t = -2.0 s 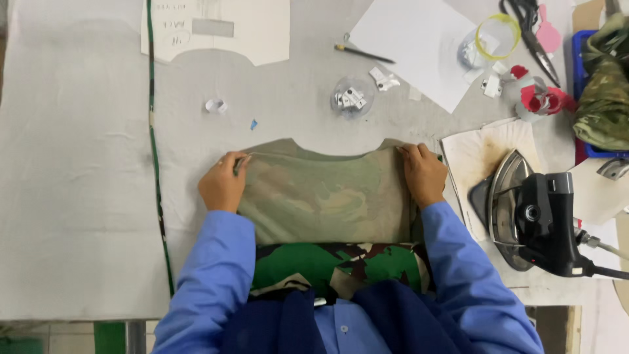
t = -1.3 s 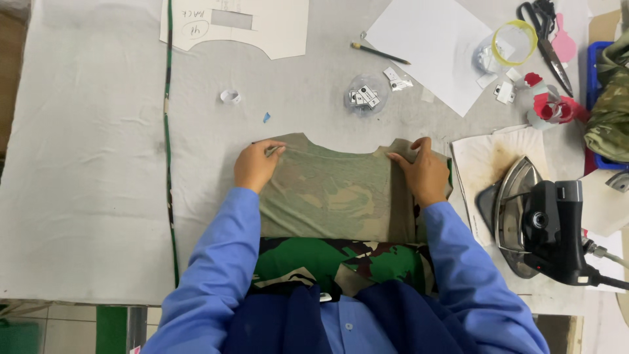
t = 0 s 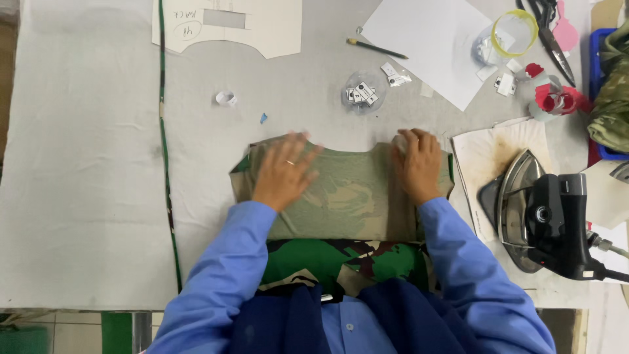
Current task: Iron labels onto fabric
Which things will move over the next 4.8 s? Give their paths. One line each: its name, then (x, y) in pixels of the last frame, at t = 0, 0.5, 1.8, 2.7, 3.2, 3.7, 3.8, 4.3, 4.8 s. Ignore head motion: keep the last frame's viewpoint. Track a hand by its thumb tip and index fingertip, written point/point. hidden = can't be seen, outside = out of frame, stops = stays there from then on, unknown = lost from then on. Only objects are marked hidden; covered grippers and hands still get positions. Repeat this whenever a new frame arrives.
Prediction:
black steam iron: (548, 216) (548, 216) (548, 216) (548, 216) (548, 216) (548, 216) (548, 216) (504, 200) (362, 186)
left hand: (316, 172)/(321, 145) (307, 169)/(293, 136) (338, 187)/(327, 164) (315, 181)/(286, 148) (322, 181)/(285, 143) (323, 181)/(293, 147) (315, 178)/(288, 149) (254, 168)/(238, 150) (235, 169)/(219, 154)
right hand: (394, 146)/(402, 131) (361, 95)/(364, 86) (376, 178)/(379, 167) (343, 176)/(349, 169) (343, 179)/(363, 169) (346, 179)/(365, 169) (370, 179)/(386, 161) (483, 171)/(503, 162) (319, 183)/(332, 167)

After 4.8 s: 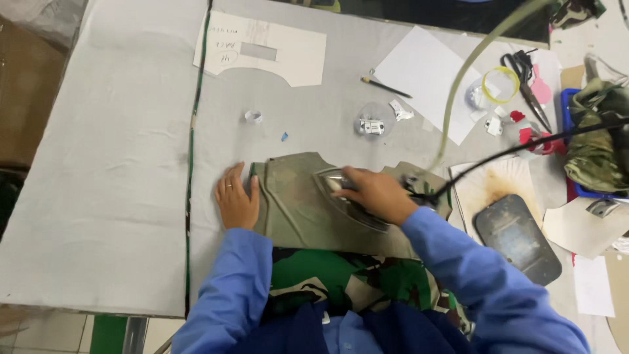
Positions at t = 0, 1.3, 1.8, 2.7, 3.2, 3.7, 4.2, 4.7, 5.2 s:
black steam iron: (374, 200) (532, 241) stops
camouflage fabric panel: hidden (345, 270) (344, 262) (344, 211) (337, 209) stops
left hand: (256, 179)/(242, 165) (343, 290)/(338, 287) (292, 263)/(301, 258) (293, 166)/(281, 157) (322, 185)/(314, 156) (313, 188)/(297, 163) stops
right hand: (335, 195)/(347, 182) (357, 306)/(376, 288) (403, 286)/(408, 282) (403, 173)/(416, 166) (374, 132)/(375, 120) (375, 123)/(377, 120) (371, 128)/(371, 121) (369, 127)/(371, 123) (371, 129)/(368, 112)

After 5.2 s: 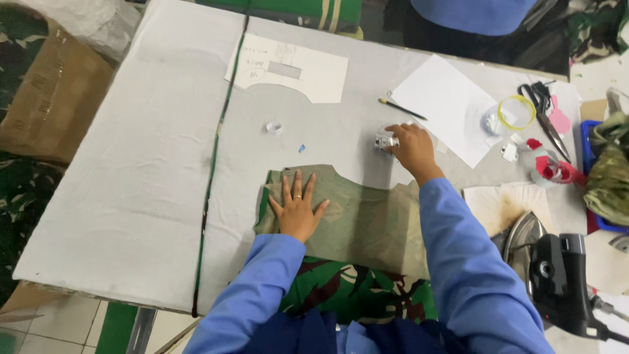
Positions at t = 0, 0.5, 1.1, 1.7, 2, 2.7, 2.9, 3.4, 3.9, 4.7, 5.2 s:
black steam iron: (548, 272) (548, 272) (548, 272) (548, 272) (548, 272) (548, 272) (548, 272) (548, 272) (548, 272) (550, 271) (373, 222)
small white size label: hidden hidden (388, 138) (353, 219) stops
left hand: (326, 201)/(313, 176) (327, 203)/(314, 177) (328, 200)/(314, 174) (341, 220)/(331, 204) (343, 217)/(315, 181) (344, 217)/(316, 180) (344, 217)/(316, 180) (343, 216)/(315, 180) (341, 213)/(302, 180) (294, 201)/(286, 178) (262, 192)/(264, 185)
right hand: (389, 149)/(387, 133) (390, 151)/(389, 138) (394, 145)/(399, 141) (361, 221)/(364, 218) (363, 219)/(379, 216) (362, 221)/(379, 217) (362, 219)/(379, 216) (362, 219)/(380, 216) (368, 219)/(388, 219) (564, 234)/(582, 238) (337, 222)/(349, 203)

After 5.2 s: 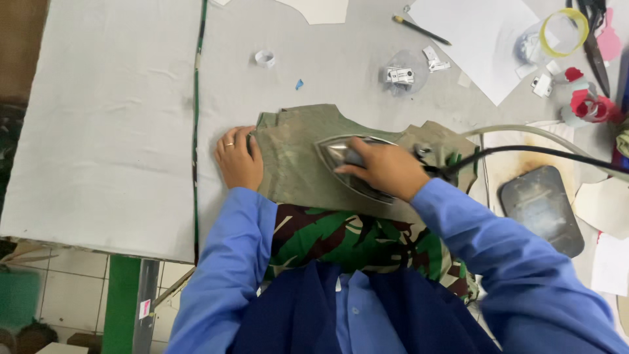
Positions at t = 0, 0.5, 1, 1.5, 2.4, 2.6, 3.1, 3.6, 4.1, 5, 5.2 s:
black steam iron: (378, 170) (519, 197) (556, 220) stops
camouflage fabric panel: hidden hidden hidden (353, 236) (360, 235) (355, 227) (358, 172) (359, 174) stops
small white size label: hidden hidden hidden hidden hidden hidden hidden hidden hidden (402, 67) (420, 135)
left hand: (252, 138)/(255, 130) (253, 141)/(251, 138) (322, 199)/(322, 187) (348, 259)/(353, 253) (342, 254)/(345, 237) (292, 228)/(300, 220) (308, 128)/(296, 125) (351, 195)/(352, 167) (332, 154)/(320, 122) (350, 165)/(362, 139) (338, 145)/(319, 112)
right hand: (339, 172)/(353, 149) (509, 163)/(532, 155) (380, 250)/(388, 225) (368, 259)/(374, 259) (403, 259)/(396, 246) (431, 259)/(426, 247) (428, 145)/(436, 146) (373, 197)/(382, 167) (420, 110)/(423, 97) (418, 72)/(416, 67) (415, 138)/(422, 131)

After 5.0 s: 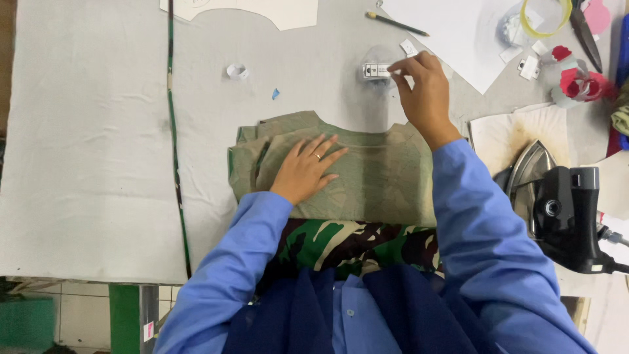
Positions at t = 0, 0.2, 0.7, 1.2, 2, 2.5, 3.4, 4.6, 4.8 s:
black steam iron: (556, 210) (556, 210) (556, 210) (556, 210) (556, 210) (530, 198) (545, 205) (554, 214) (554, 214)
camouflage fabric panel: hidden hidden hidden hidden hidden hidden hidden (363, 240) (361, 223)
small white size label: (378, 70) (405, 137) (359, 174) stops
left hand: (336, 175)/(345, 147) (321, 156)/(299, 124) (350, 180)/(320, 145) (349, 177)/(313, 137) (349, 172)/(316, 138) (266, 148)/(253, 144) (259, 146)/(249, 152) (374, 290)/(354, 254) (296, 232)/(300, 230)
right hand: (395, 74)/(391, 70) (399, 142)/(405, 134) (361, 171)/(371, 169) (371, 174)/(395, 166) (379, 172)/(402, 163) (529, 167)/(555, 163) (548, 166)/(575, 172) (372, 275)/(380, 243) (441, 242)/(431, 225)

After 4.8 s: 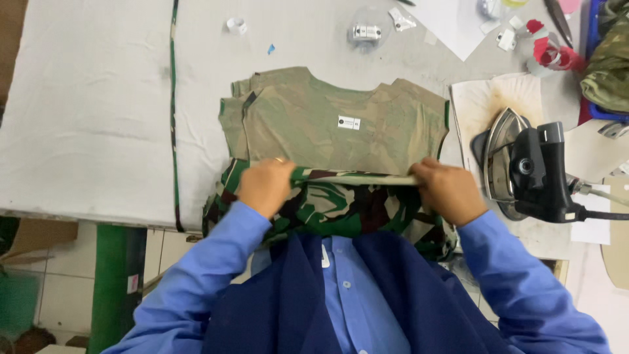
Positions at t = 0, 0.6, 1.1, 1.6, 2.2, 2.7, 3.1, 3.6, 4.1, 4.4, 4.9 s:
black steam iron: (531, 169) (531, 169) (531, 169) (531, 169) (531, 169) (531, 169) (531, 169) (531, 169) (528, 166) (426, 126) (415, 119)
camouflage fabric panel: (349, 181) (341, 144) stops
small white size label: hidden hidden hidden (365, 41) (362, 115) (345, 127) stops
left hand: (286, 176)/(290, 175) (290, 90)/(275, 91) (311, 104)/(313, 77) (317, 109)/(309, 80) (349, 125)/(346, 124) (331, 124)/(312, 95) (329, 125)/(306, 91) (332, 127)/(308, 92) (270, 97)/(262, 79) (257, 88)/(252, 75) (231, 89)/(233, 79)
right hand: (423, 190)/(414, 174) (419, 105)/(422, 105) (390, 103)/(397, 91) (370, 43)/(370, 36) (344, 109)/(355, 110) (352, 122)/(356, 118) (352, 124)/(372, 119) (354, 122)/(374, 119) (537, 126)/(550, 129) (398, 123)/(409, 109) (386, 103)/(400, 92)

